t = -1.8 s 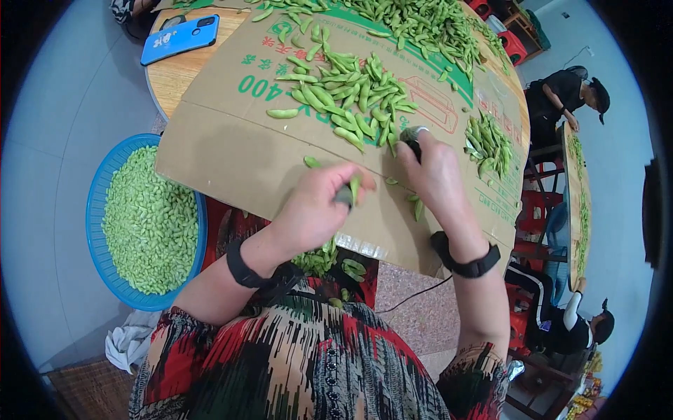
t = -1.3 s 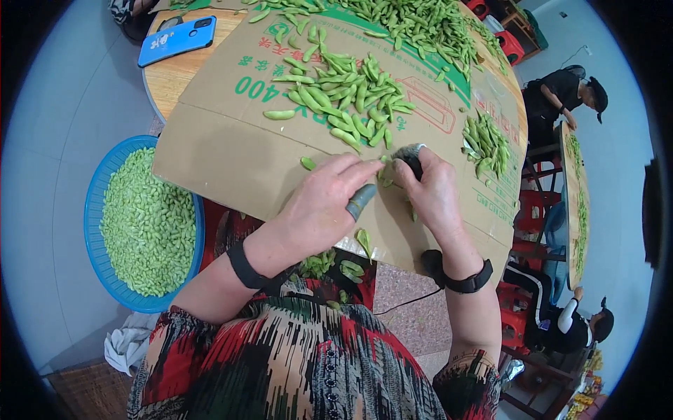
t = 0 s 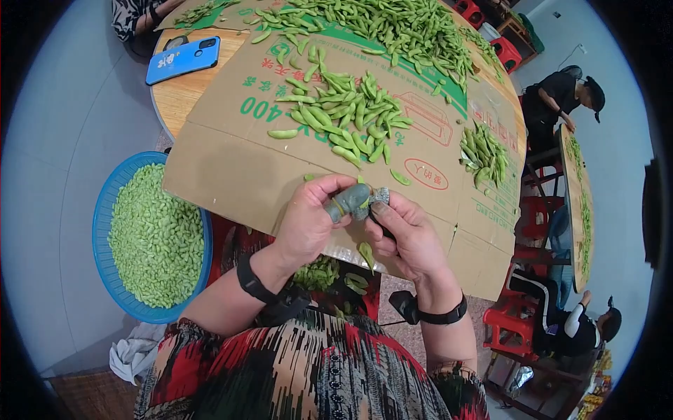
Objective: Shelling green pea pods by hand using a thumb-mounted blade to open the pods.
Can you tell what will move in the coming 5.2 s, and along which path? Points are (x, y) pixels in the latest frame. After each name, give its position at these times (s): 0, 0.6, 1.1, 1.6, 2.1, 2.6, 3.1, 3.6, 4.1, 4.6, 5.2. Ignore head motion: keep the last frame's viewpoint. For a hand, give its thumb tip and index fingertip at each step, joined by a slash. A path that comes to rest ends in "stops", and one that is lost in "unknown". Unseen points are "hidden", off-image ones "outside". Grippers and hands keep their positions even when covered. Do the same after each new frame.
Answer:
green pea pod: (364, 195) (368, 204) (366, 207) (361, 197) (349, 185) (369, 234) hidden hidden hidden hidden hidden
green pea pod: hidden hidden hidden hidden (391, 150) (402, 192) (392, 214) (384, 209) (384, 214) (372, 209) (379, 244)
left hand: (354, 200)/(357, 183) (358, 203)/(367, 186) (359, 204)/(368, 193) (361, 212)/(361, 199) (349, 190)/(357, 184) (346, 235)/(378, 220) (388, 239)/(404, 211) (376, 202)/(377, 194) (381, 206)/(386, 202) (362, 222)/(368, 203) (360, 232)/(372, 222)
right hand: (378, 204)/(369, 214) (382, 203)/(371, 216) (381, 209)/(367, 220) (373, 212)/(382, 219) (398, 155)/(408, 154) (406, 186)/(410, 184) (398, 214)/(395, 211) (383, 212)/(374, 208) (385, 211)/(372, 214) (380, 219)/(374, 233) (391, 159)/(403, 160)

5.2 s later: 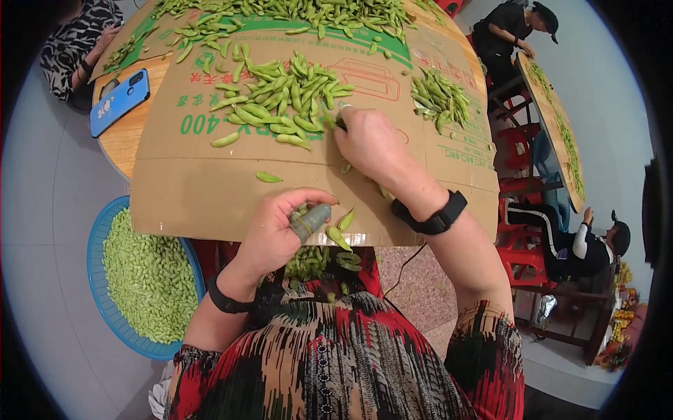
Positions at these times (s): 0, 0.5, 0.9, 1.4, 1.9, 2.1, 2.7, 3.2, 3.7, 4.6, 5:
green pea pod: (329, 119) (334, 184) (326, 181) (323, 177) (314, 193) (314, 195) (314, 188) (326, 212) (326, 212) hidden hidden
green pea pod: hidden hidden hidden hidden hidden hidden hidden (346, 113) (326, 188) (326, 184) (317, 182)
left hand: (324, 213)/(334, 199) (321, 178)/(326, 169) (322, 183)/(325, 181) (333, 190)/(328, 172) (312, 188)/(321, 177) (318, 191)/(321, 178) (306, 202)/(314, 188) (316, 194)/(325, 175) (312, 180)/(312, 172) (331, 194)/(331, 180) (317, 186)/(319, 174)
right hand: (339, 130)/(352, 128) (353, 187)/(347, 203) (350, 191)/(340, 205) (343, 185)/(340, 198) (337, 133)/(349, 126) (335, 143)/(346, 143) (332, 131)/(348, 135) (355, 124)/(363, 124) (343, 189)/(340, 205) (340, 192)/(337, 203) (331, 200)/(339, 207)

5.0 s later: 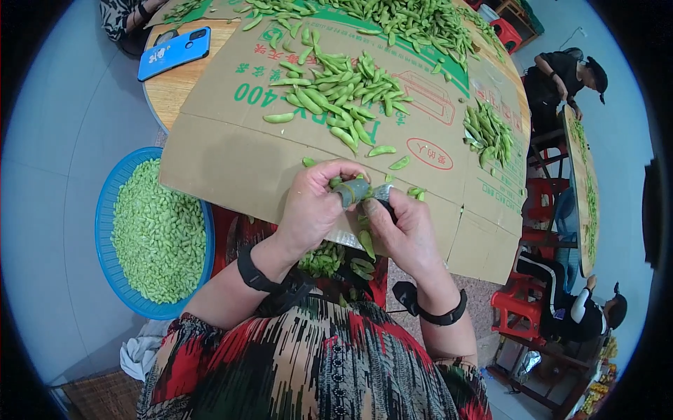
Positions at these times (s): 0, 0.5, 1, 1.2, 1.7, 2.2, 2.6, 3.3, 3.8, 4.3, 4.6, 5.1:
green pea pod: (363, 184) (376, 220) hidden hidden hidden hidden hidden hidden hidden hidden hidden hidden
green pea pod: (382, 150) (385, 151) (368, 198) (365, 194) (357, 179) (363, 188) (363, 187) (364, 192) (378, 203) (378, 203) hidden hidden
green pea pod: hidden hidden hidden hidden hidden hidden hidden hidden (362, 113) (384, 173) (385, 187) (372, 186)
handful of shelled green beans: (335, 182) (334, 180) (332, 177) (325, 175) (339, 184) (347, 189) (347, 191) (347, 195) (349, 186) (352, 176) (343, 176) (330, 177)
left hand: (364, 188)/(368, 177) (369, 221)/(384, 206) (358, 187)/(359, 173) (357, 181)/(353, 173) (370, 193)/(370, 183) (369, 194)/(366, 170) (345, 192)/(357, 181) (359, 197)/(368, 190) (325, 192)/(351, 156) (371, 183)/(382, 164) (376, 177)/(388, 168) (360, 179)/(364, 168)
right hand: (371, 205)/(376, 214) (397, 156)/(405, 152) (386, 202)/(373, 216) (385, 200)/(375, 217) (375, 195)/(368, 204) (377, 187)/(377, 188) (373, 180)/(385, 184) (382, 177)/(389, 173) (373, 117)/(378, 110) (390, 189)/(386, 192) (397, 191)/(388, 195) (390, 195)/(379, 212)

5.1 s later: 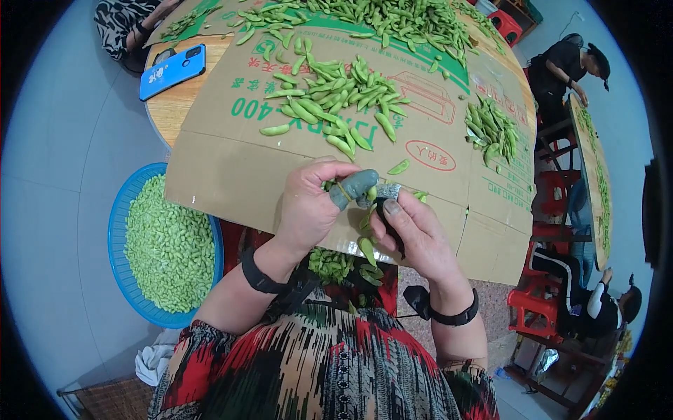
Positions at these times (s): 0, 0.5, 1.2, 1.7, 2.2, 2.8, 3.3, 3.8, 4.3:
green pea pod: (372, 193) (372, 206) (372, 184) (372, 207) (386, 207) (378, 208) (382, 205) hidden hidden
green pea pod: hidden hidden hidden hidden hidden hidden (365, 139) (376, 194) (362, 199)
handful of shelled green beans: (329, 186) (340, 191) (347, 191) (353, 209) (350, 201) (348, 202) (346, 221) (346, 200) (329, 193)
left hand: (359, 187)/(363, 175) (368, 198)/(370, 187) (375, 194)/(372, 188) (370, 216)/(368, 202) (375, 211)/(384, 204) (371, 212)/(376, 202) (367, 225)/(381, 210) (359, 202)/(366, 184) (355, 194)/(354, 184)
right hand: (389, 202)/(379, 219) (387, 202)/(378, 215) (384, 205)/(389, 207) (379, 193)/(385, 190) (400, 194)/(400, 184) (386, 194)/(386, 189) (374, 151)/(383, 138) (386, 196)/(379, 203) (383, 204)/(372, 218)

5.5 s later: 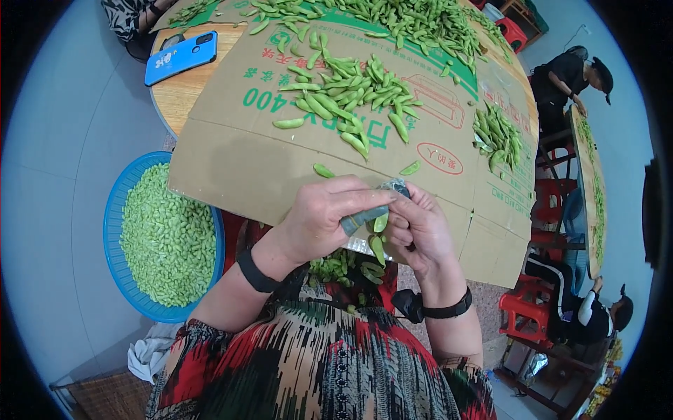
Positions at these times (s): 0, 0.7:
left hand: (368, 214)/(388, 191) (159, 211)/(161, 198)
right hand: (393, 193)/(391, 196) (349, 176)/(358, 170)

